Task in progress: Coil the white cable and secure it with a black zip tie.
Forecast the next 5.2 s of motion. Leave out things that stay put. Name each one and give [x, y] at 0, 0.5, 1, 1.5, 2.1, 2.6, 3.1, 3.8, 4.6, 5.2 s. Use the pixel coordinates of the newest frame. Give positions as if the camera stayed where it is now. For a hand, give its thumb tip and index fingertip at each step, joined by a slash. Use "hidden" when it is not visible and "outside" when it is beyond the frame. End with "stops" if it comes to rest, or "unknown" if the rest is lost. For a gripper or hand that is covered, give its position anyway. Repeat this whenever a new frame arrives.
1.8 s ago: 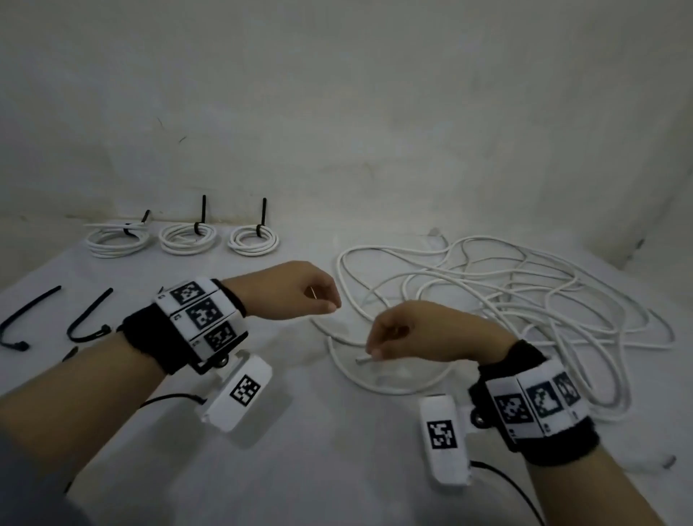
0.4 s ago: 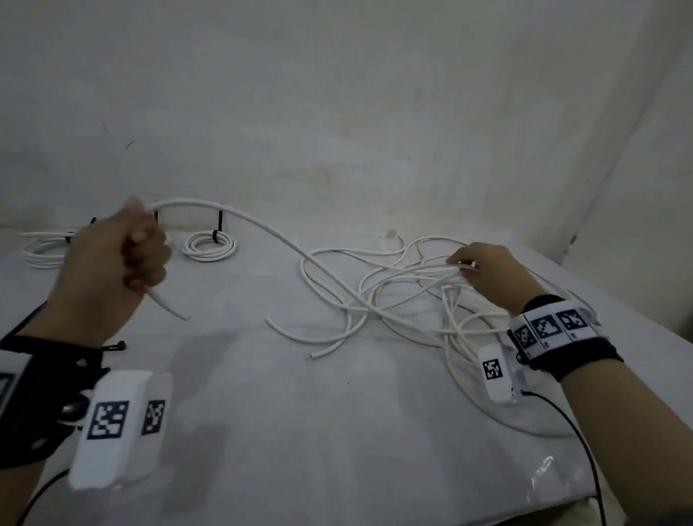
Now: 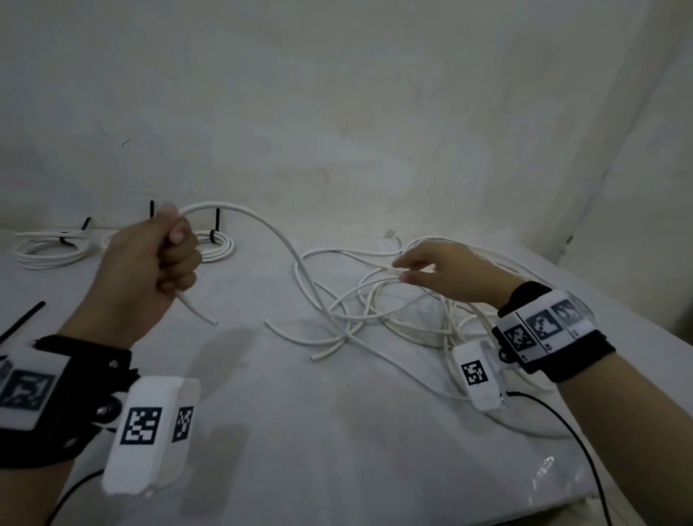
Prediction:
white cable: [292, 255] [313, 190] [229, 172] [261, 252] [281, 275] [244, 248] [207, 230] [189, 235] [254, 279] [268, 300]
left hand: [174, 200]/[172, 241] [216, 179]/[201, 227] [88, 118]/[113, 161] [234, 186]/[233, 228] [237, 227]/[235, 274] [195, 225]/[188, 259] [138, 221]/[141, 250] [121, 225]/[130, 249] [226, 241]/[232, 276] [254, 257]/[257, 288]
right hand: [397, 273]/[392, 264] [330, 205]/[322, 217] [321, 288]/[304, 279] [289, 299]/[264, 309] [249, 232]/[284, 249] [289, 225]/[300, 235] [368, 247]/[356, 238] [352, 285]/[308, 262] [257, 311]/[272, 303] [263, 277]/[278, 265]

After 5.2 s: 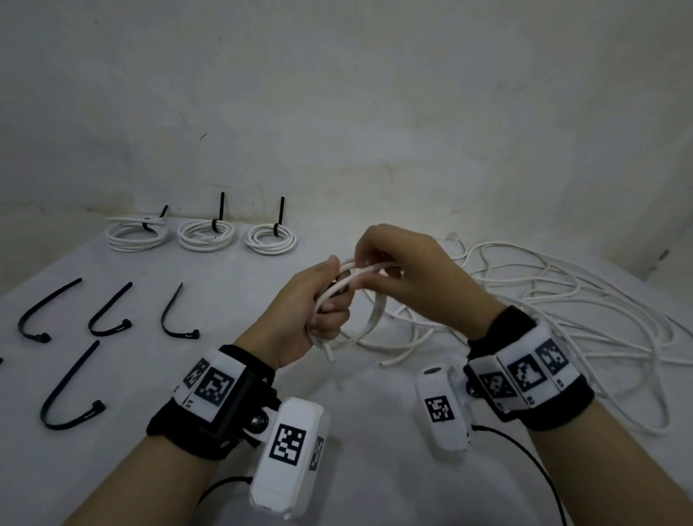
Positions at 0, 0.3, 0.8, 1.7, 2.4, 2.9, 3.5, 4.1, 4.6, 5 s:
white cable: [352, 302] [356, 306] [348, 296] [292, 254] [304, 272] [359, 307] [363, 304] [357, 294] [304, 256] [301, 262]
left hand: [339, 255]/[341, 288] [335, 252]/[339, 296] [327, 240]/[313, 282] [240, 226]/[247, 259] [267, 233]/[275, 267] [334, 254]/[343, 291] [358, 264]/[355, 283] [329, 243]/[333, 277] [253, 223]/[267, 250] [257, 228]/[270, 255]
right hand: [347, 276]/[363, 265] [363, 254]/[365, 252] [363, 268]/[337, 250] [455, 270]/[445, 265] [363, 331]/[337, 340] [339, 274]/[347, 269] [353, 251]/[354, 262] [370, 259]/[347, 251] [444, 288]/[439, 282] [417, 337]/[373, 343]

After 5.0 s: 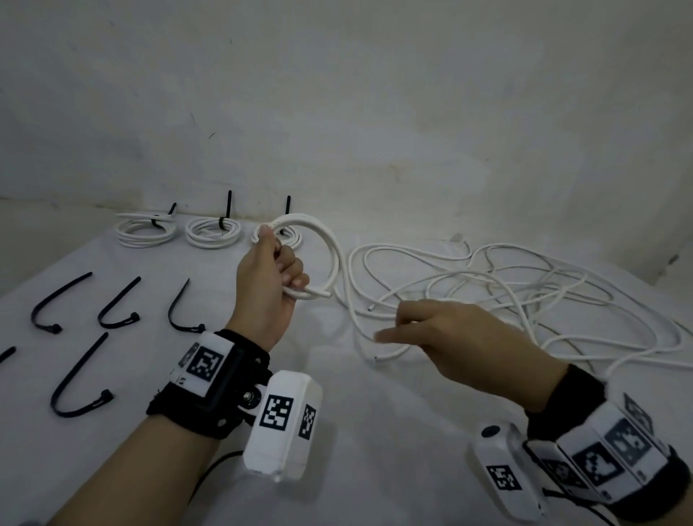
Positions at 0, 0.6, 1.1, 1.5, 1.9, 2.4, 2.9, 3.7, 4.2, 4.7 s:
white cable: [306, 258] [367, 295] [371, 309] [358, 293] [355, 294] [353, 290] [324, 265] [301, 252] [356, 289] [347, 277]
left hand: [264, 224]/[275, 251] [340, 244]/[356, 267] [379, 272]/[369, 280] [349, 261]/[337, 271] [337, 255]/[354, 262] [333, 236]/[335, 274] [289, 223]/[289, 254] [263, 216]/[272, 244] [331, 237]/[358, 267] [319, 224]/[312, 263]
right hand: [419, 335]/[376, 340] [352, 266]/[362, 259] [349, 260]/[376, 254] [379, 267]/[362, 246] [378, 267]/[355, 252] [378, 257]/[358, 254] [407, 282]/[400, 280] [388, 329]/[354, 330] [339, 258]/[353, 252] [370, 223]/[358, 218]

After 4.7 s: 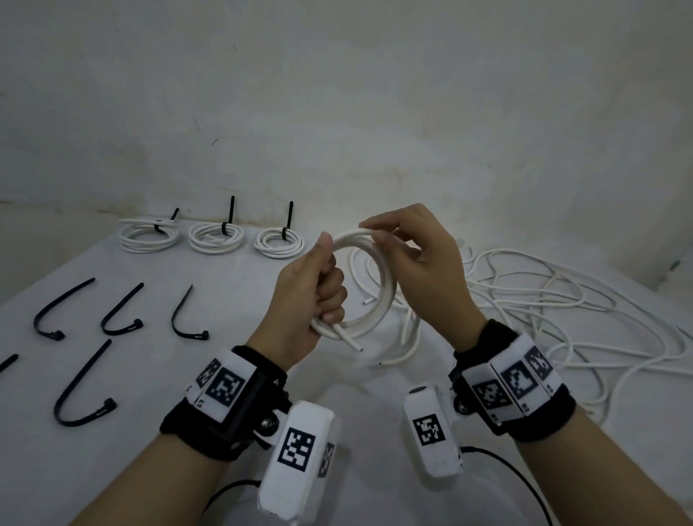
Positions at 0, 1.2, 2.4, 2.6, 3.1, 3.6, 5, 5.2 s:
white cable: [353, 285] [301, 255] [379, 323] [371, 312] [372, 318] [353, 311] [342, 334] [342, 334]
left hand: [326, 232]/[318, 271] [260, 219]/[268, 250] [368, 261]/[353, 299] [374, 270]/[350, 292] [385, 287]/[361, 298] [357, 271]/[346, 254] [327, 275]/[337, 278] [328, 269]/[340, 277]
right hand: [377, 231]/[365, 227] [400, 328]/[361, 332] [408, 231]/[419, 235] [398, 247]/[400, 254] [394, 265]/[383, 262] [366, 297]/[369, 281] [352, 298]/[338, 274] [355, 298]/[339, 274]

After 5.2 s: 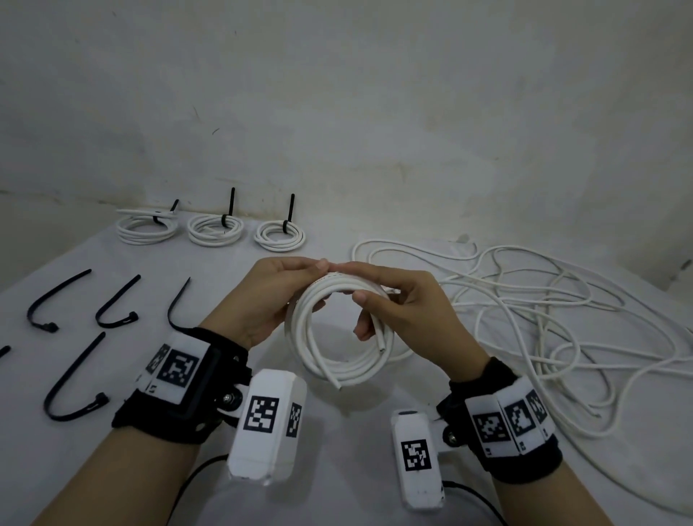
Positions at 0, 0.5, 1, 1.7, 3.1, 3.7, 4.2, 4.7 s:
white cable: [340, 330] [361, 299] [349, 308] [334, 300] [329, 273] [337, 287] [346, 279] [336, 282]
left hand: [327, 263]/[340, 271] [353, 282]/[351, 243] [342, 265]/[362, 255] [328, 256]/[339, 248] [321, 227]/[322, 225] [320, 239]/[342, 254] [309, 242]/[335, 262] [309, 245]/[323, 246]
right hand: [354, 293]/[338, 268] [383, 264]/[376, 241] [368, 279]/[359, 248] [366, 326]/[357, 314] [344, 236]/[333, 241] [360, 249]/[339, 235] [383, 236]/[359, 235] [368, 240]/[345, 230]

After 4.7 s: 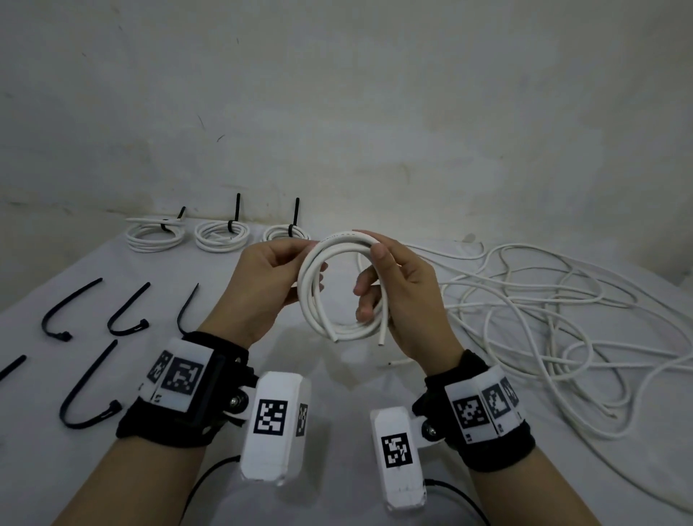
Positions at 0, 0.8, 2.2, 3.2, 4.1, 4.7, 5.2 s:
white cable: [343, 286] [347, 282] [356, 288] [363, 289] [360, 289] [368, 283] [349, 294]
black zip tie: [181, 313] [181, 313] [182, 326] [243, 265] [358, 283] [383, 270] [377, 233]
left hand: [315, 250]/[330, 250] [333, 246]/[345, 235] [190, 306]/[186, 297] [246, 274]/[253, 277] [355, 283]/[354, 290] [358, 288]/[364, 286] [368, 260]/[343, 235]
right hand: [374, 244]/[351, 234] [373, 234]/[352, 229] [393, 233]/[381, 279] [401, 235]/[384, 281] [386, 235]/[359, 268] [386, 236]/[392, 277] [361, 239]/[356, 267]

